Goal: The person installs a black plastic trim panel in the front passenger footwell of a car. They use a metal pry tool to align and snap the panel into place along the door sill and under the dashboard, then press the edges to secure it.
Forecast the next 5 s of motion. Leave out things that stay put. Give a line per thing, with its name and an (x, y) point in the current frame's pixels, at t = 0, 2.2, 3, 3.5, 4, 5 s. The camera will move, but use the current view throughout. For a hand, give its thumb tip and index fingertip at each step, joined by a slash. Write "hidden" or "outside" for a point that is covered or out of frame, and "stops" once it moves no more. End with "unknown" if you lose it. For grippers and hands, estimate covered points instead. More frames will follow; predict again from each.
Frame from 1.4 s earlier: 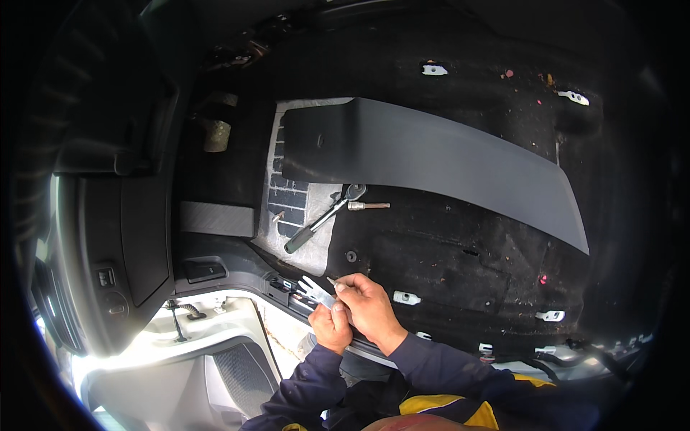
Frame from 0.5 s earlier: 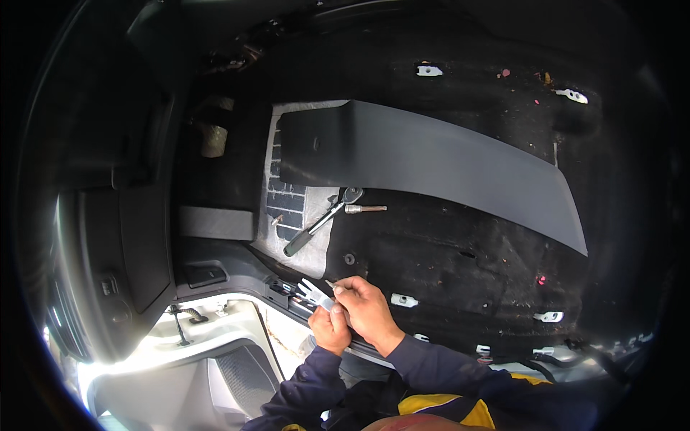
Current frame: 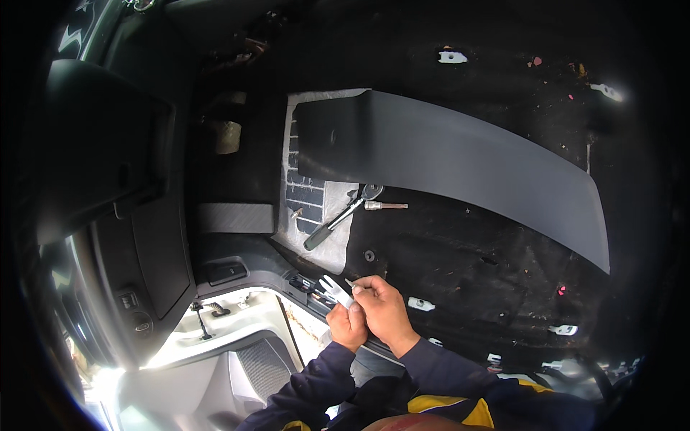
metal forked pry tool: (343, 297) (354, 297) (352, 299) (351, 299) (351, 298) (359, 303)
left hand: (356, 303)/(362, 297) (373, 308)/(368, 302) (369, 310)/(368, 303) (371, 310)/(368, 302) (374, 310)/(371, 302) (378, 312)/(372, 305)

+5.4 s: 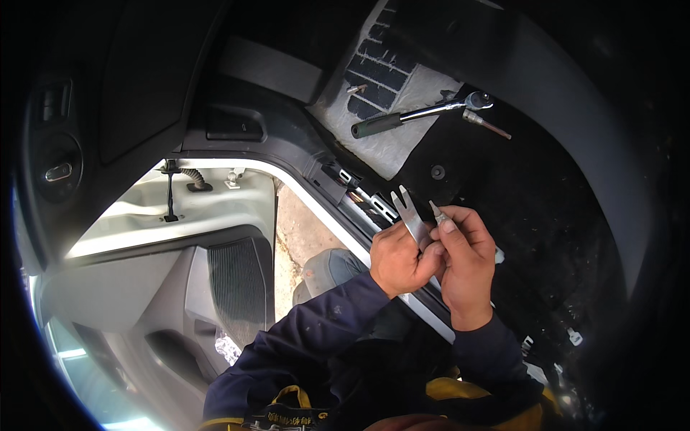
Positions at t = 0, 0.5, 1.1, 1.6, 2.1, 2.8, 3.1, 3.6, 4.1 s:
metal forked pry tool: (417, 227) (400, 217) (408, 199) (405, 193) (401, 188) (403, 189) (443, 202) (467, 218) (427, 223)
small metal bit socket: (439, 214) (422, 206) hidden hidden hidden hidden (453, 169) (460, 174) hidden
left hand: (438, 247)/(431, 236) (426, 233)/(423, 229) (429, 208)/(427, 201) (426, 206)/(423, 199) (422, 202)/(419, 195) (424, 203)/(424, 196) (436, 215)/(431, 207) (432, 211)/(432, 192) (408, 190)/(416, 179)
right hand: (445, 222)/(437, 213) (428, 216)/(424, 207) (429, 186)/(422, 184) (426, 188)/(418, 183) (425, 190)/(417, 184) (427, 191)/(420, 186) (465, 179)/(455, 172) (477, 175)/(463, 175) (423, 195)/(412, 206)

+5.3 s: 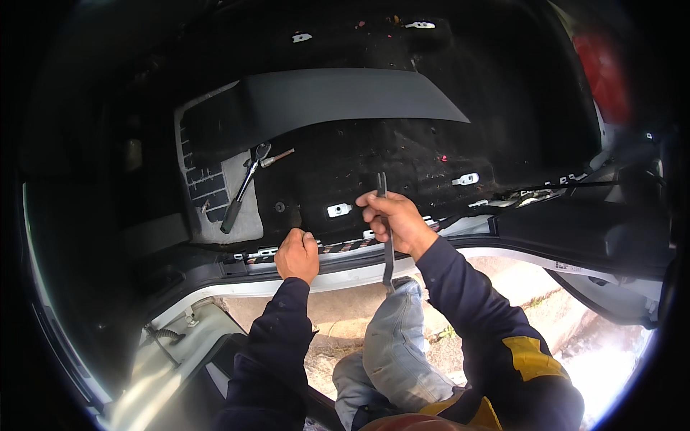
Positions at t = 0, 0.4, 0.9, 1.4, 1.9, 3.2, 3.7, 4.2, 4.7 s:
metal forked pry tool: (387, 230) (415, 236) (417, 232) (408, 224) (408, 221) (410, 218) (410, 216) (404, 216) (398, 218)
left hand: (308, 235)/(304, 241) (311, 237)/(305, 244) (311, 236)/(305, 243) (307, 231)/(303, 238) (308, 230)/(301, 237) (302, 230)/(299, 236) (295, 231)/(295, 231) stops
right hand: (371, 197)/(362, 203) (399, 236)/(406, 248) (400, 234)/(404, 246) (392, 230)/(399, 243) (395, 227)/(396, 242) (393, 227)/(399, 238) (393, 226)/(398, 236) (392, 228)/(393, 237) (386, 232)/(389, 239)

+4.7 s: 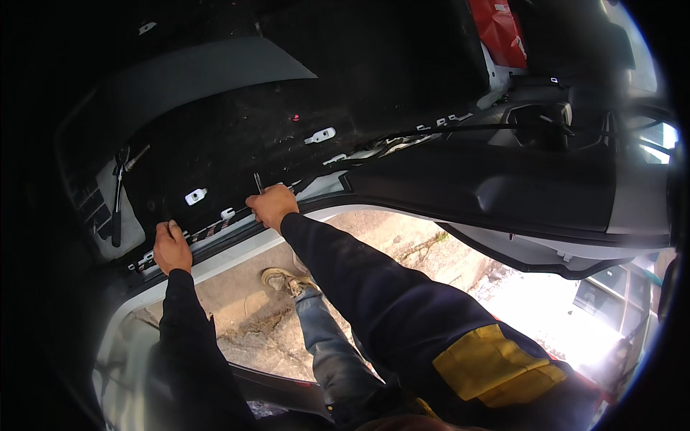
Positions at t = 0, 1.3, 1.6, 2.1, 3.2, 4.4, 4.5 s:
left hand: (172, 221)/(170, 227) (174, 222)/(172, 229) (174, 222)/(173, 229) (176, 222)/(175, 229) (177, 219)/(176, 226) (138, 255)/(136, 259) (138, 255)/(136, 259)
right hand: (251, 204)/(257, 210) (254, 212)/(253, 208) (250, 202)/(258, 210) (253, 198)/(259, 208) (256, 191)/(264, 204) (72, 67)/(77, 38) (71, 68)/(77, 38)

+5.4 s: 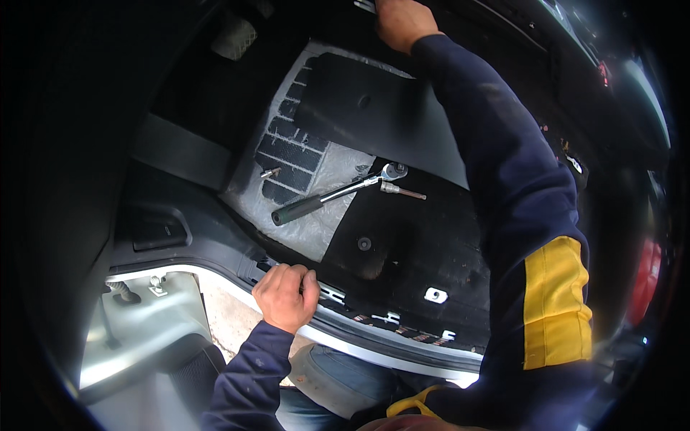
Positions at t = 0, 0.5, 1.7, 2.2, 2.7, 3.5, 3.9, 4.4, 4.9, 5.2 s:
metal forked pry tool: (369, 6) hidden (361, 23) (360, 18) outside (371, 3) stops
right hand: (387, 14)/outside (367, 3)/outside (373, 34)/(372, 21) (372, 29)/(372, 17) (385, 8)/outside (387, 9)/(387, 2) (387, 19)/(387, 7) stops

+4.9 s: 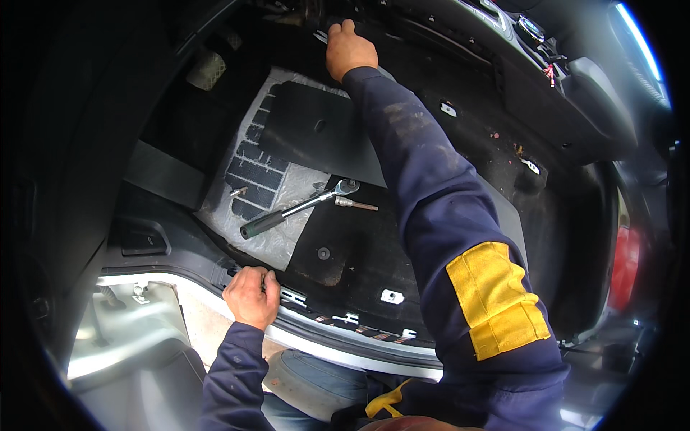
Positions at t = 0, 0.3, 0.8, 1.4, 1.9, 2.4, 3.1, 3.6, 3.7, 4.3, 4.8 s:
metal forked pry tool: (323, 39) (323, 37) (322, 36) (322, 35) (321, 34) (318, 66) (376, 289) (366, 283) (361, 282) (335, 287) (321, 297)
right hand: (337, 50)/(339, 37) (336, 49)/(338, 36) (334, 46)/(336, 33) (332, 34)/(333, 31) (332, 34)/(334, 32) (328, 80)/(332, 59) (347, 281)/(339, 259) (349, 276)/(341, 263) (344, 281)/(338, 267) (328, 299)/(325, 288) (326, 314)/(317, 300)

